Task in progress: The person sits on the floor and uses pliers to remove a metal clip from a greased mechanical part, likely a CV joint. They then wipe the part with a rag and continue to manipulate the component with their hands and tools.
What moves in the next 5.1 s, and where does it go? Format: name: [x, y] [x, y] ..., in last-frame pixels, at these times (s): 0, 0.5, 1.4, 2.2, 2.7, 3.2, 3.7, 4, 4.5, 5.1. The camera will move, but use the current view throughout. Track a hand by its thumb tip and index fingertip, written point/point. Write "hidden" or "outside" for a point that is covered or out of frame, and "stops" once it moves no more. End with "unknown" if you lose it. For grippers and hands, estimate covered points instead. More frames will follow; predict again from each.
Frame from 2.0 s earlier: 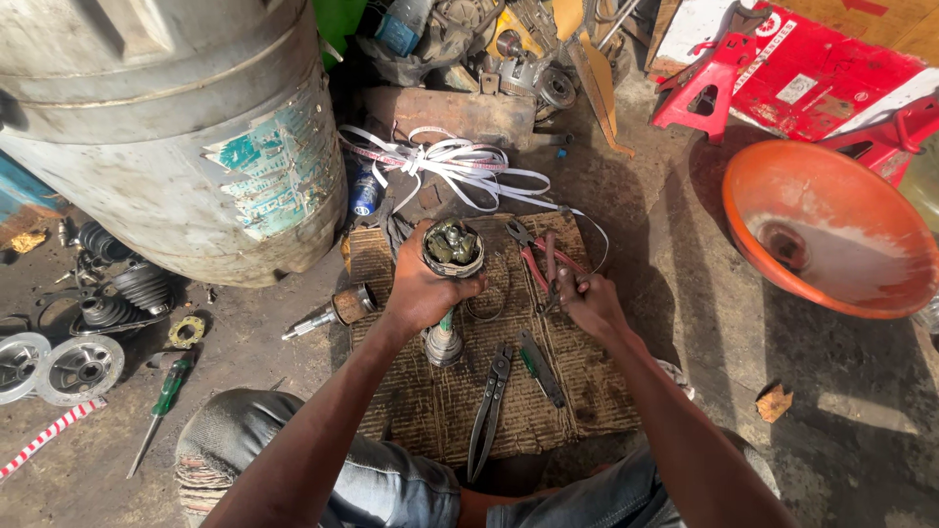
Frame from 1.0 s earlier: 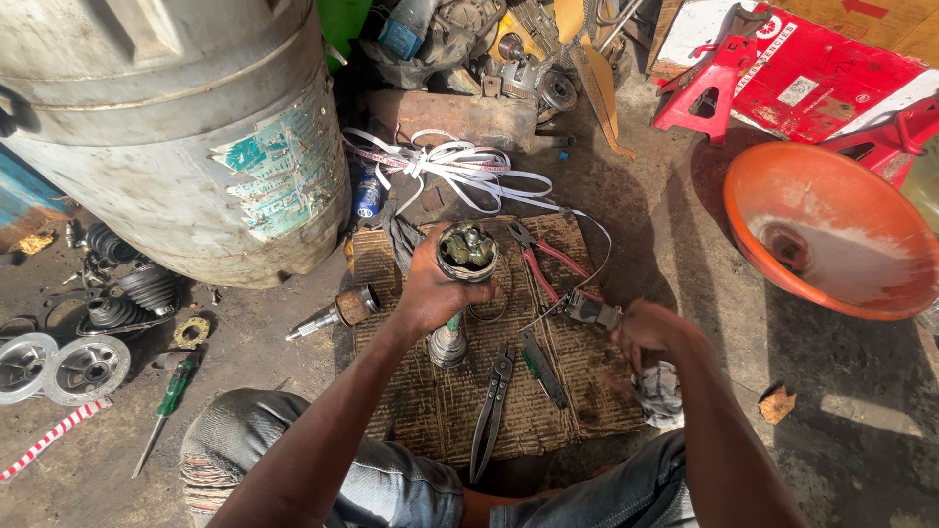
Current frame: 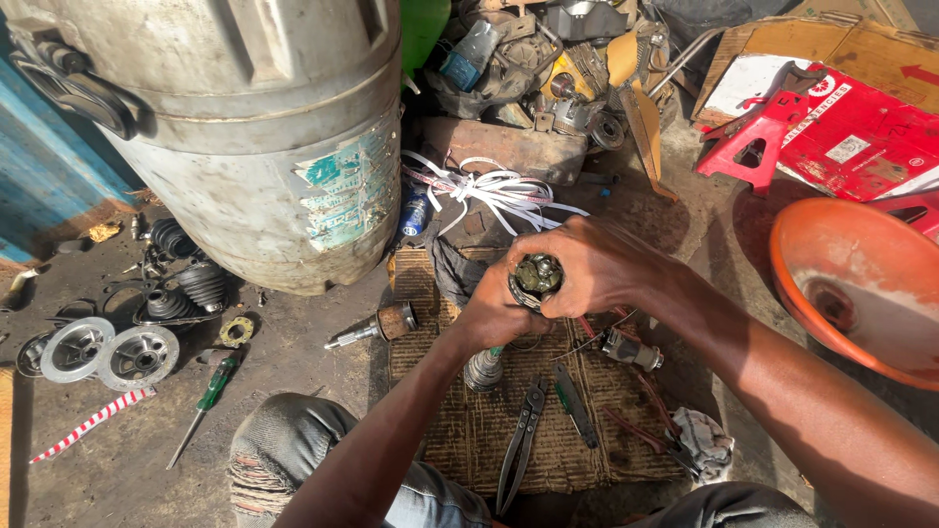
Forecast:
CV axle with green shaft and rubber boots: [502, 337] [493, 338] [492, 339] [493, 333] [495, 327] [504, 333] [503, 323] [506, 319] [518, 306] [343, 341]
greasy tripod bearing: [538, 273] [531, 265] [525, 271] [527, 265] [538, 255] [539, 260] [542, 255] [542, 254] [570, 262] [456, 298]
left hand: [549, 328]/[554, 263] [543, 325]/[549, 255] [531, 330]/[542, 263] [531, 330]/[541, 264] [544, 317]/[549, 254] [561, 307]/[546, 244] [559, 303]/[550, 242] [557, 304]/[553, 249] [575, 306]/[568, 268] [438, 327]/[436, 300]
right hand: [552, 307]/[515, 266] [545, 299]/[515, 257] [540, 295]/[503, 256] [538, 292]/[504, 257] [542, 284]/[505, 255] [547, 287]/[518, 250] [548, 276]/[522, 237] [548, 279]/[519, 240] [602, 273]/[606, 223] [494, 340]/[509, 300]

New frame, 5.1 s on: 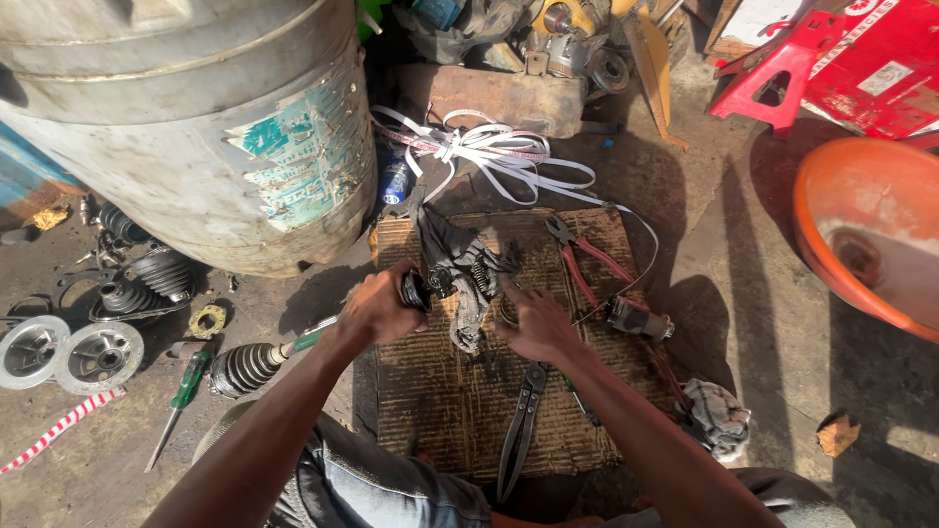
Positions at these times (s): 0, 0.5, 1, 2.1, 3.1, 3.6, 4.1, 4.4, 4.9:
CV axle with green shaft and rubber boots: [315, 337] [323, 340] [334, 333] [349, 333] [353, 333] [349, 333] [345, 331] [346, 326] [352, 337]
red-handled combination pliers: [578, 255] [578, 255] [578, 255] [578, 255] [563, 246] [534, 248] [427, 286] [420, 300] [417, 320]
dark greasy rag: [464, 268] [449, 259] [447, 258] [459, 268] [427, 278] stops
greasy tripod bearing: [442, 282] [446, 279] [463, 289] [466, 291] [469, 290] [465, 287] [455, 290] [456, 290] hidden
left hand: [422, 315]/[420, 285] [423, 314]/[413, 263] [430, 320]/[425, 283] [436, 319]/[432, 293] [438, 319]/[434, 296] [441, 311]/[431, 294] [431, 313]/[427, 311] stops
right hand: [488, 325]/[504, 278] [473, 332]/[469, 307] [491, 319]/[485, 288] [517, 329]/[514, 298] [590, 288]/[604, 260] [575, 268]/[581, 267] [531, 320]/[521, 282] [533, 316]/[515, 267] [535, 318]/[498, 285]

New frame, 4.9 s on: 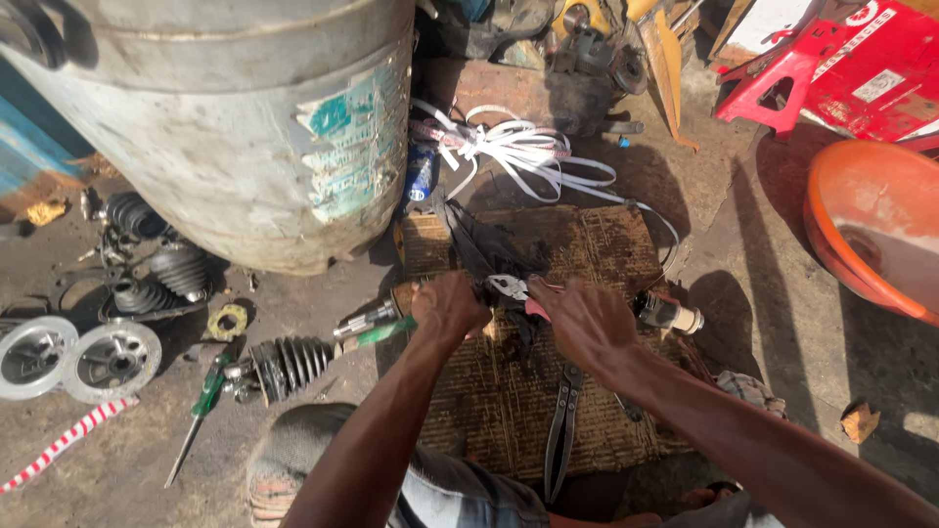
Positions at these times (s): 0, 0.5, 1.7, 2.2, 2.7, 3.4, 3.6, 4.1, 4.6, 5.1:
CV axle with green shaft and rubber boots: [381, 333] [379, 325] [383, 308] [390, 317] [391, 309] [388, 303] [386, 308] [390, 300] [386, 310] [395, 299]
red-handled combination pliers: [531, 299] [516, 269] [561, 259] [560, 305] [544, 249] [536, 279] [541, 254] [567, 275] [550, 256] [555, 295]
left hand: [469, 304]/[457, 305] [470, 305]/[457, 304] [480, 307]/[470, 305] [490, 301]/[475, 299] [494, 309]/[475, 300] [496, 307]/[477, 299] [495, 306]/[474, 298] [487, 295]/[472, 293] [494, 302]/[472, 299] [495, 305]/[479, 298]
right hand: [577, 311]/[537, 278] [576, 288]/[525, 259] [613, 283]/[573, 246] [578, 292]/[578, 289] [595, 277]/[559, 243] [596, 296]/[556, 267] [601, 282]/[562, 250] [605, 289]/[561, 259] [597, 278]/[565, 246] [596, 297]/[546, 266]

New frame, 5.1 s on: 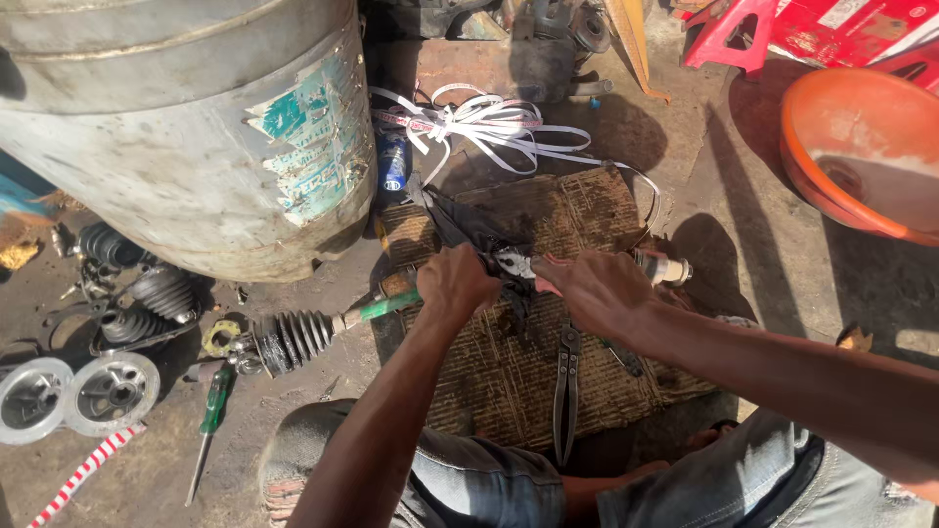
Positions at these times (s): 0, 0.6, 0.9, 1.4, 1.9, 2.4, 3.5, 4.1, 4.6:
CV axle with green shaft and rubber boots: [384, 307] [387, 313] [380, 319] [381, 317] [386, 320] [401, 324] [427, 281] [457, 301] [500, 260]
red-handled combination pliers: [537, 274] [567, 241] [529, 259] [501, 227] [589, 214] [663, 276] [666, 281] [666, 298] [666, 298]
greasy tripod bearing: [499, 269] [502, 269] [496, 271] [500, 274] [550, 255] [604, 234] stops
left hand: [483, 295]/[466, 290] [486, 296]/[458, 294] [485, 304]/[462, 294] [485, 297]/[464, 289] [486, 289]/[472, 294] [509, 285]/[479, 260] [313, 251]/[329, 265] [355, 303]/[386, 308] [439, 284]/[496, 281]
right hand: [577, 269]/[523, 248] [603, 258]/[562, 223] [578, 275]/[526, 244] [562, 263]/[519, 222] [639, 258]/[602, 199] [667, 314]/[655, 252] [602, 301]/[620, 264] [569, 270]/[555, 269] [559, 192]/[566, 159]

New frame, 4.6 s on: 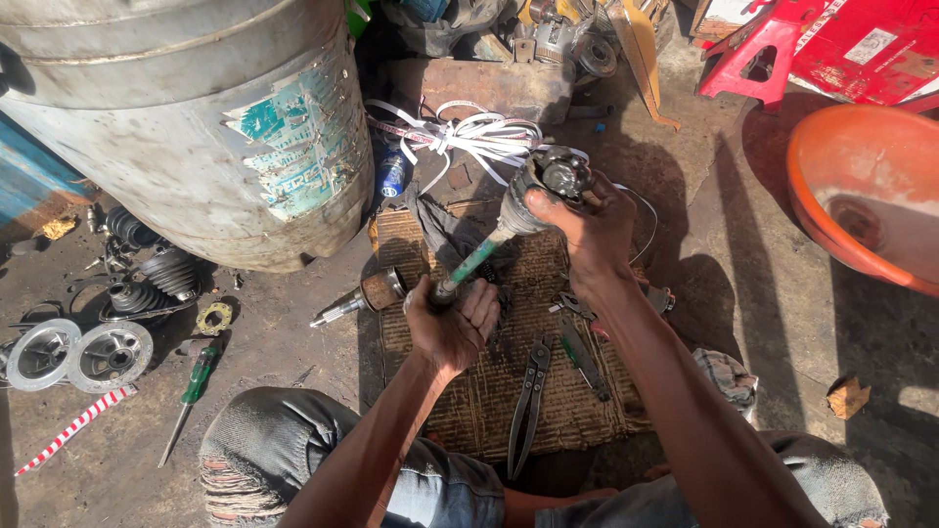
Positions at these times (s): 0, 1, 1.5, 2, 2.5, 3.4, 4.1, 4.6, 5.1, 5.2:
CV axle with green shaft and rubber boots: [475, 261] [460, 263] [477, 256] [476, 248] [486, 259] [483, 252] [362, 280] [367, 279] [381, 294] [365, 288]
red-handled combination pliers: [590, 318] [590, 318] [590, 318] [590, 318] [611, 318] [611, 315] [605, 248] [517, 242] [502, 284] [491, 225]
left hand: [420, 278]/[477, 283] [504, 236]/[492, 184] [522, 229]/[474, 174] [513, 227]/[510, 187] [539, 238]/[534, 181] [525, 232]/[521, 184] [439, 317]/[445, 297] [464, 288]/[453, 276] [465, 310]/[446, 303] [463, 294]/[448, 288]
right hand: [532, 200]/[547, 168] [497, 275]/[505, 236] [529, 310]/[533, 286] [556, 311]/[557, 289] [645, 366]/[654, 344] [625, 353]/[627, 330] [603, 311]/[620, 257] [547, 308]/[554, 260] [562, 312]/[569, 252] [574, 288]/[585, 230]

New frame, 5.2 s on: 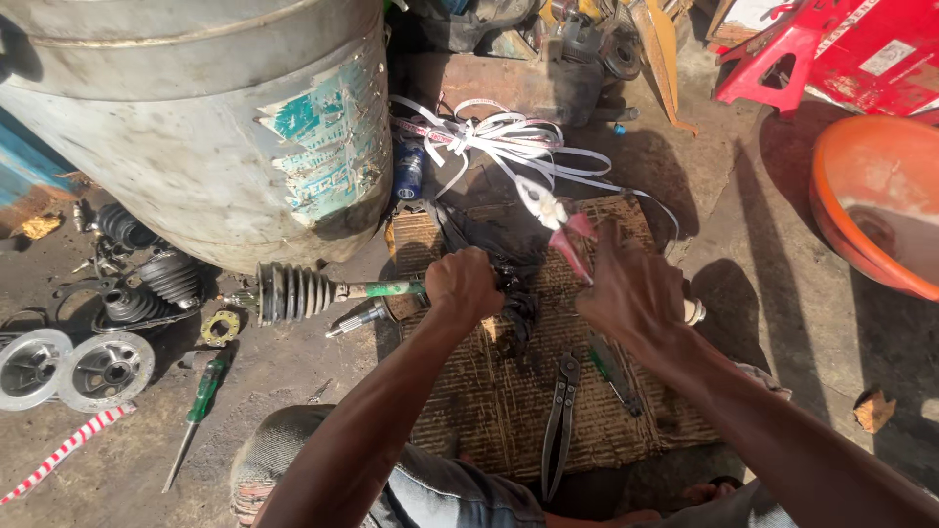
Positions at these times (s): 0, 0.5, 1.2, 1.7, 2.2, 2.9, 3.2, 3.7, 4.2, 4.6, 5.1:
CV axle with green shaft and rubber boots: [384, 289] [391, 283] [422, 230] [417, 240] [414, 234] [416, 245] [405, 249] [533, 248] [571, 276] [541, 293] [534, 289]
red-handled combination pliers: [560, 229] [569, 194] [631, 231] [620, 186] [578, 261] [619, 191] [623, 255] [620, 296] [620, 306] [618, 304] [613, 328]
left hand: [486, 295]/[471, 289] [495, 277]/[478, 275] [507, 263]/[485, 246] [516, 260]/[499, 246] [504, 263]/[486, 255] [506, 268]/[493, 259] [505, 264]/[485, 263] [551, 282]/[555, 221] [589, 313]/[598, 242] [570, 322]/[574, 237] [565, 306]/[565, 238]
right hand: [609, 290]/[621, 231] [611, 261]/[622, 195] [658, 298]/[674, 248] [633, 263]/[662, 208] [608, 321]/[619, 280] [624, 266]/[652, 225] [645, 316]/[658, 271] [643, 335]/[651, 288] [634, 344]/[649, 299] [638, 341]/[646, 306] [617, 352]/[641, 323]

